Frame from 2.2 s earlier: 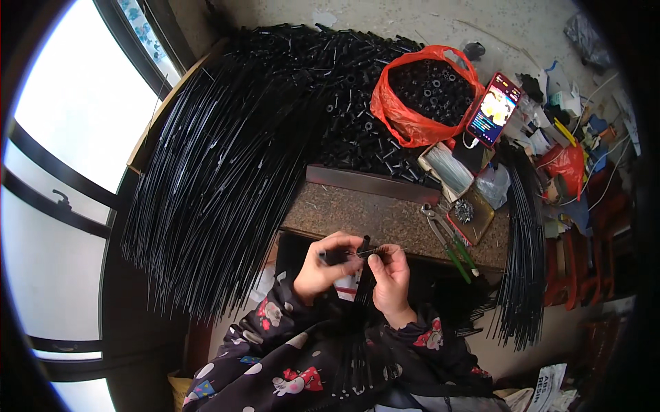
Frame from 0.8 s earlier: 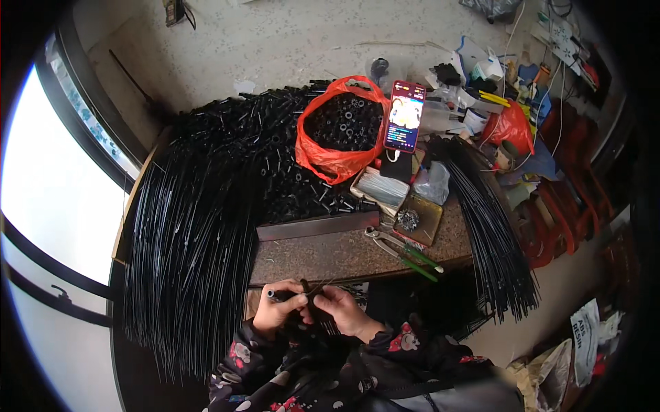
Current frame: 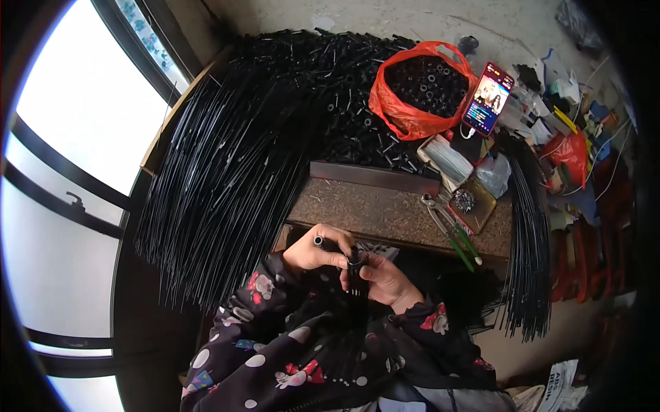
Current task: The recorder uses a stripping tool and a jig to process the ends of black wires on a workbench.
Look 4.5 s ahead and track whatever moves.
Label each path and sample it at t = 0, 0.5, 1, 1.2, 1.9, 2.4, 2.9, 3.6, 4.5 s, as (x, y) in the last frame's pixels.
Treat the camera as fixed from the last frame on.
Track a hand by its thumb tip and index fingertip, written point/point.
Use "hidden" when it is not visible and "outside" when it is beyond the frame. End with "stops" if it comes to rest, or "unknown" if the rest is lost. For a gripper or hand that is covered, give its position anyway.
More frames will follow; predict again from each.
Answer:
bundle of black umbrella ribs: (357, 286) (363, 282) (361, 285) (359, 284) (357, 291) (356, 299) (359, 295) (364, 292) (379, 266)
black plastic runner tube: (327, 243) (367, 218) (362, 219) (360, 217) (349, 235) (349, 235) (374, 231) (384, 231) (397, 219)
left hand: (349, 263)/(349, 255) (376, 220)/(392, 217) (359, 228)/(368, 213) (360, 231)/(369, 215) (349, 251)/(352, 239) (347, 255)/(357, 245) (364, 265)/(371, 240) (369, 269)/(371, 247) (339, 249)/(367, 210)
right hand: (362, 268)/(350, 266) (368, 257)/(365, 251) (368, 255)/(363, 255) (366, 255)/(362, 255) (359, 262)/(357, 261) (362, 271)/(353, 258) (375, 259)/(367, 245) (382, 260)/(376, 243) (393, 252)/(391, 241)

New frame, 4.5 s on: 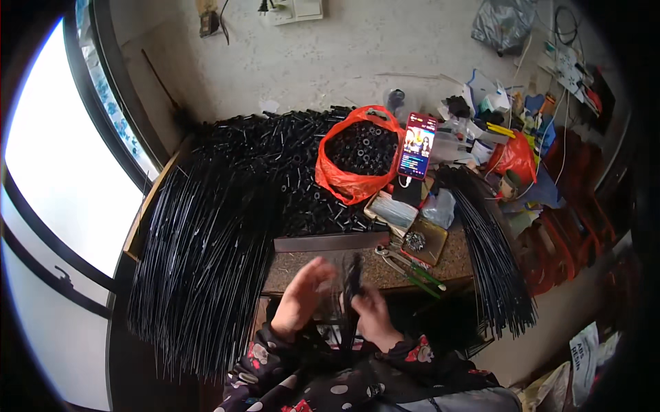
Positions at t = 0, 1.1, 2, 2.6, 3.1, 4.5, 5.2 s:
bundle of black umbrella ribs: (349, 314) (331, 317) (307, 286) (293, 268) (276, 289) (283, 277) (276, 293)
green-handled pliers: (407, 268) (407, 268) (407, 268) (378, 284) (357, 315) (356, 298) (358, 303)
black plastic runner tube: (355, 272) (323, 274) (304, 269) (289, 268) (273, 268) (283, 259) (273, 269)
left hand: (307, 303)/(326, 270) (346, 311)/(340, 288) (334, 293)/(331, 287) (339, 306)/(301, 229) (314, 338)/(306, 244) (331, 308)/(311, 267) (327, 305)/(308, 277)
right hand: (357, 299)/(354, 291) (336, 303)/(348, 292) (361, 306)/(363, 302) (397, 326)/(400, 316) (397, 331)/(389, 340) (375, 328)/(369, 311) (352, 332)/(351, 323)

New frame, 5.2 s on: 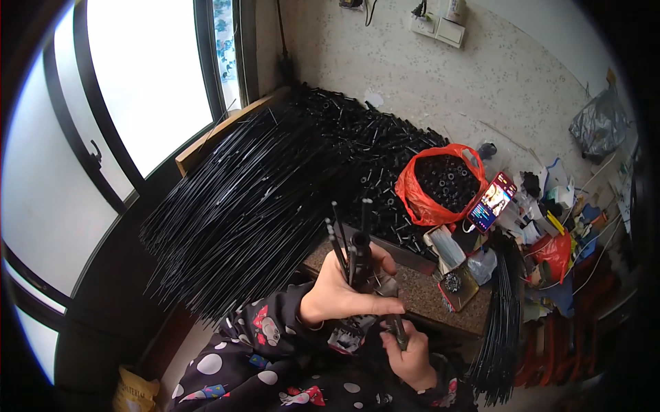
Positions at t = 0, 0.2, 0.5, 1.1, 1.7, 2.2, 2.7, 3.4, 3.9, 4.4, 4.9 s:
bundle of black umbrella ribs: (353, 273) (352, 274) (359, 268) (346, 268) (362, 267) (358, 265) (363, 271) (366, 267) (375, 273) (363, 262) (369, 273)
green-handled pliers: (393, 312) (385, 316) (387, 313) (413, 291) (386, 330) (378, 327) (380, 325) (413, 299) (396, 324) (430, 284) (441, 266)
black plastic runner tube: (361, 250) (355, 255) (372, 253) (358, 253) (376, 250) (362, 255) (366, 257) (378, 255) (391, 260) (364, 255) (372, 270)
left hand: (396, 302)/(390, 271) (392, 299)/(388, 269) (387, 291)/(383, 258) (365, 292)/(361, 272) (377, 282)/(378, 268) (380, 278)/(379, 276) (389, 298)/(382, 271) (393, 312)/(387, 267) (407, 301)/(393, 277) (401, 288)/(393, 255) (397, 298)/(393, 267)
right hand: (379, 336)/(382, 327) (380, 340)/(386, 331) (385, 345)/(389, 331) (431, 333)/(437, 322) (404, 361)/(379, 352) (376, 365)/(368, 358) (374, 359)/(370, 347) (414, 320)/(426, 299) (392, 351)/(377, 329) (416, 310)/(418, 312) (452, 286)/(455, 279)

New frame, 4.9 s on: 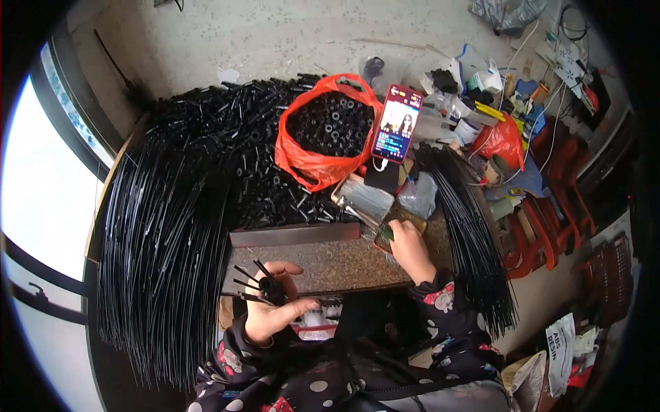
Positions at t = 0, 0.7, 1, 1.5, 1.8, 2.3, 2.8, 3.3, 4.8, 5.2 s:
bundle of black umbrella ribs: (268, 291) (308, 311) (298, 326) (300, 332) (217, 308) (253, 313) (235, 322) (234, 317) (327, 329) (326, 321)
green-handled pliers: (369, 220) (395, 264) (380, 280) (380, 278) (313, 339) (326, 337) (319, 332) (350, 267) (355, 264) (355, 264)
black plastic runner tube: (270, 286) (321, 296) (307, 312) (313, 325) (208, 287) (261, 295) (236, 305) (232, 306) hidden hidden
left hand: (314, 303)/(294, 270) (356, 331)/(331, 274) (347, 347)/(316, 287) (327, 354)/(314, 295) (265, 346)/(243, 276) (292, 323)/(272, 311) (290, 337)/(258, 318) (268, 320)/(253, 301) (331, 329)/(331, 300) (331, 322)/(330, 308)
right hand: (393, 235)/(393, 227) (333, 316)/(344, 298) (320, 333)/(331, 316) (317, 330)/(332, 313) (337, 359)/(331, 353) (345, 359)/(334, 348) (330, 352)/(320, 333) (361, 294)/(373, 278) (341, 323)/(338, 312) (347, 315)/(347, 301)

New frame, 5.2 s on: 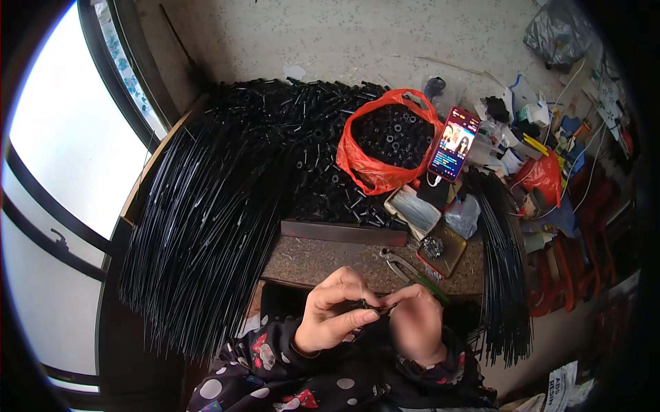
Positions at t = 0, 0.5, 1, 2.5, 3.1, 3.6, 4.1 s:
bundle of black umbrella ribs: (369, 314) (401, 282) (403, 282) (383, 307) (379, 310) (360, 324) hidden
black plastic ring cap: hidden hidden hidden (391, 284) (386, 287) (368, 301) hidden
left hand: (376, 316)/(377, 302) (381, 157)/(383, 153) (364, 150)/(369, 149) (379, 304)/(376, 299) (375, 298)/(372, 287) (374, 313)/(371, 296) (331, 314)/(355, 312)
right hand: (389, 312)/(391, 299) (423, 263)/(419, 257) (433, 259)/(426, 255) (393, 296)/(393, 277) (389, 297)/(392, 278) (377, 308)/(383, 303) (354, 325)/(374, 305)

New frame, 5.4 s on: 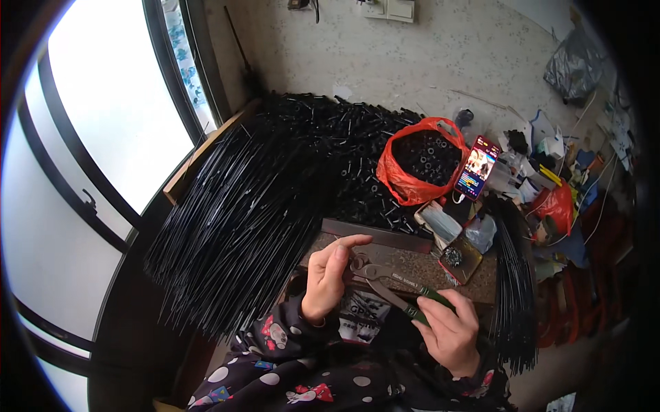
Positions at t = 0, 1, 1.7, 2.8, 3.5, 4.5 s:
bundle of black umbrella ribs: (338, 283) (355, 272) (356, 272) (371, 273) (361, 281) (393, 290)
green-handled pliers: (397, 288) (411, 292) (396, 306) (444, 242) (452, 233) (472, 235)
black plastic ring cap: hidden (359, 255) (358, 257) (370, 266) (360, 274) (395, 283)
left hand: (340, 245)/(364, 240) (395, 284)/(381, 249) (397, 290)/(386, 251) (404, 282)/(395, 251) (393, 282)/(389, 266) (423, 295)/(421, 266)
right hand: (419, 326)/(427, 313) (412, 318)/(415, 286) (401, 330)/(398, 311) (454, 260)/(460, 252) (458, 257)/(462, 250) (437, 266)/(443, 261)

